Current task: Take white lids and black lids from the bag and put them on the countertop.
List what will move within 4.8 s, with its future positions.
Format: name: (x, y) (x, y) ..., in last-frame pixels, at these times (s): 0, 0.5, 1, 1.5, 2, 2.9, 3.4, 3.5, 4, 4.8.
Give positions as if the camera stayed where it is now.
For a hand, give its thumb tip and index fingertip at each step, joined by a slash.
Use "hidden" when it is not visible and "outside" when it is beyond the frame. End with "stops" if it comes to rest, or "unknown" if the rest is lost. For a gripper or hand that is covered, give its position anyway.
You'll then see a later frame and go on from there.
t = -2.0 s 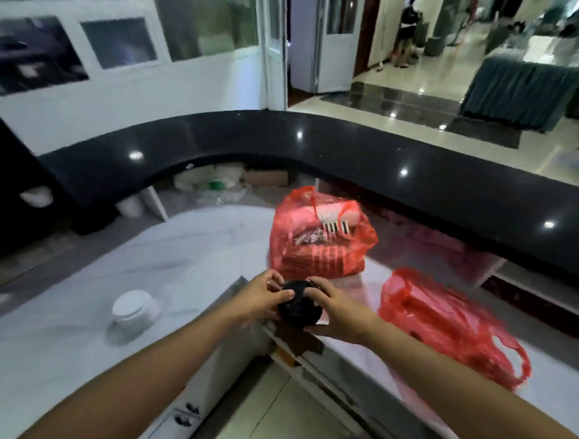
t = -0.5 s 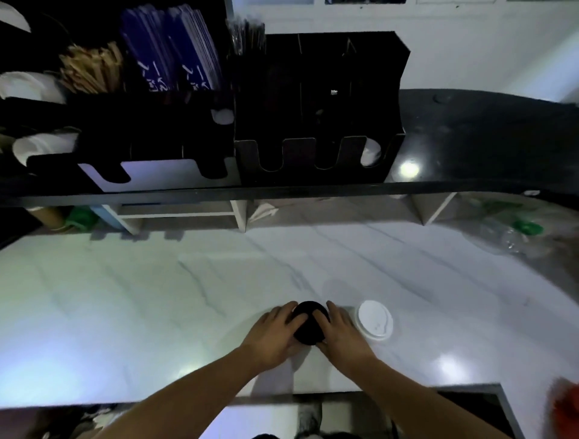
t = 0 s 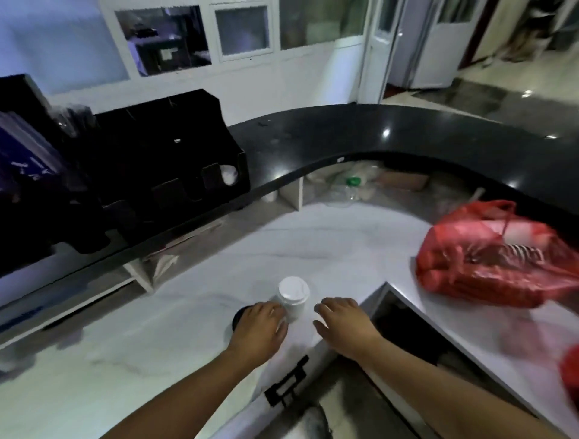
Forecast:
red plastic bag of lids: (571, 373) (571, 373) outside outside outside outside outside outside outside outside
left hand: (285, 323)/(281, 321) (496, 366)/(487, 358) outside outside outside outside outside outside outside outside
right hand: (317, 326)/(320, 320) (562, 402)/(564, 396) outside outside outside outside outside outside outside outside

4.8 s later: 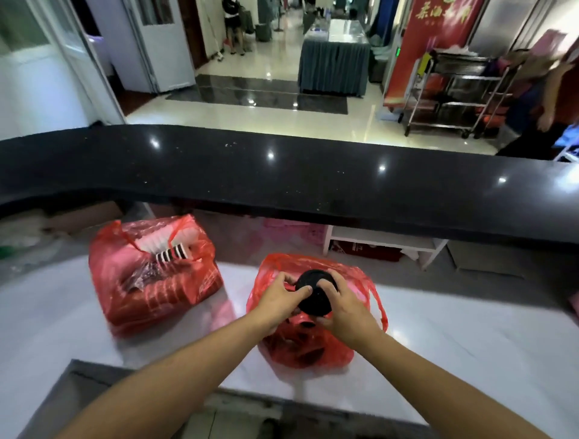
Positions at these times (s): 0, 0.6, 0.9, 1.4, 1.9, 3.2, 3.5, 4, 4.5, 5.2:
stack of black lids: (316, 292) outside outside outside outside hidden hidden hidden hidden hidden
red plastic bag of lids: (309, 317) (309, 317) (309, 317) (309, 317) (309, 317) (309, 317) (312, 312) (316, 309) (298, 315) (290, 320)
left hand: (311, 289)/(298, 285) outside/(56, 427) outside outside outside (218, 429)/(228, 405) (282, 372)/(291, 353) (269, 321)/(275, 318) (253, 331)/(240, 311) (265, 330)/(249, 290)
right hand: (313, 320)/(318, 286) outside/(87, 418) outside outside outside (288, 406)/(294, 410) (332, 346)/(337, 352) (292, 313)/(297, 315) (271, 316)/(269, 299) (295, 307)/(295, 281)

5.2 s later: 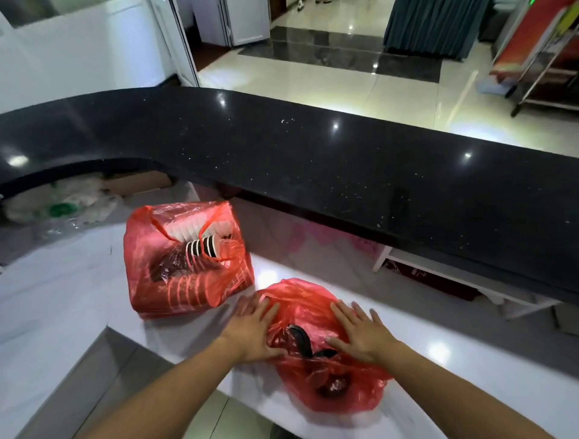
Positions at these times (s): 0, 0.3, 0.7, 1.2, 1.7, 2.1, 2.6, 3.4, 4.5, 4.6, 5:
stack of black lids: (299, 340) (299, 340) (299, 340) (299, 340) (299, 340) (304, 345) (302, 338) (184, 392) outside outside outside
red plastic bag of lids: (318, 346) (317, 349) (328, 348) (335, 352) (333, 355) (333, 353) (333, 351) (342, 331) stops
left hand: (287, 355)/(278, 300) (274, 365)/(274, 313) (278, 366)/(275, 347) (281, 360)/(279, 337) (287, 351)/(293, 318) (286, 352)/(291, 322) (280, 348)/(289, 321) (184, 372)/(186, 370) outside outside outside
right hand: (327, 338)/(332, 302) (328, 330)/(322, 313) (320, 338)/(323, 323) (319, 351)/(319, 312) (317, 364)/(318, 309) (311, 369)/(300, 323) (312, 363)/(301, 317) (209, 402)/(201, 347) outside outside outside

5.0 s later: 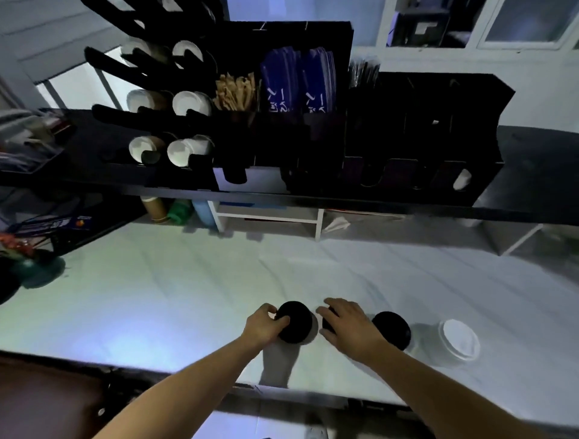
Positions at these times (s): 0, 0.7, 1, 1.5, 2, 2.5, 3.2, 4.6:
stack of black lids: (294, 322) (295, 309) stops
stack of black lids: outside outside outside outside outside outside hidden (366, 384)
left hand: (289, 318)/(278, 314) (334, 326)/(337, 316) (438, 416)/(430, 397) outside unknown
right hand: (326, 337)/(323, 317) (376, 351)/(388, 335) outside outside unknown

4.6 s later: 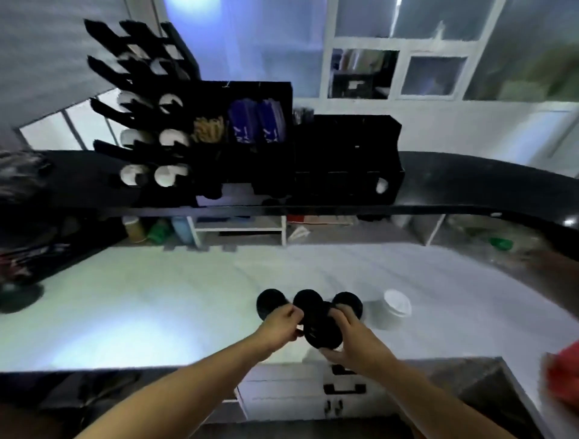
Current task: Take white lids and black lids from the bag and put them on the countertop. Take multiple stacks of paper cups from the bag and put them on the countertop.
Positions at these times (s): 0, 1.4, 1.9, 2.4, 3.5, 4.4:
stack of black lids: (323, 329) (228, 306) hidden hidden hidden hidden
red plastic bag of paper cups: (564, 380) (564, 380) (564, 380) (564, 380) outside outside
left hand: (301, 313)/(304, 321) (221, 285)/(225, 283) (335, 291)/(334, 292) outside/(572, 392) outside outside
right hand: (320, 350)/(327, 313) (242, 287)/(249, 286) (367, 312)/(379, 301) outside outside outside

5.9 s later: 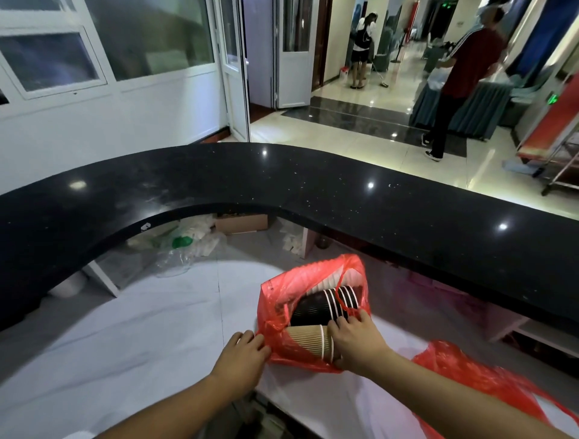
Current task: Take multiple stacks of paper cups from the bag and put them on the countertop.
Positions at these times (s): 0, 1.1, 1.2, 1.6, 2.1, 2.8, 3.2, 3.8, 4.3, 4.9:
red plastic bag of paper cups: (312, 314) (315, 304) (315, 304) (309, 306) (309, 294) (309, 294) (309, 294) (309, 294) (309, 294) (315, 305)
stack of brown paper cups: (315, 342) (322, 328) (322, 326) (316, 296) (277, 264) (30, 400) outside outside outside hidden
left hand: (248, 383)/(258, 368) (275, 326)/(281, 320) (267, 324)/(275, 319) (286, 318)/(283, 297) (290, 284)/(264, 261) (43, 424)/outside outside outside (189, 312)/(197, 303) (288, 321)/(294, 304)
right hand: (343, 367)/(342, 334) (339, 352)/(341, 320) (338, 348)/(341, 316) (330, 317)/(335, 283) (288, 296)/(291, 260) outside outside outside (228, 303)/(226, 284) (307, 320)/(307, 314)

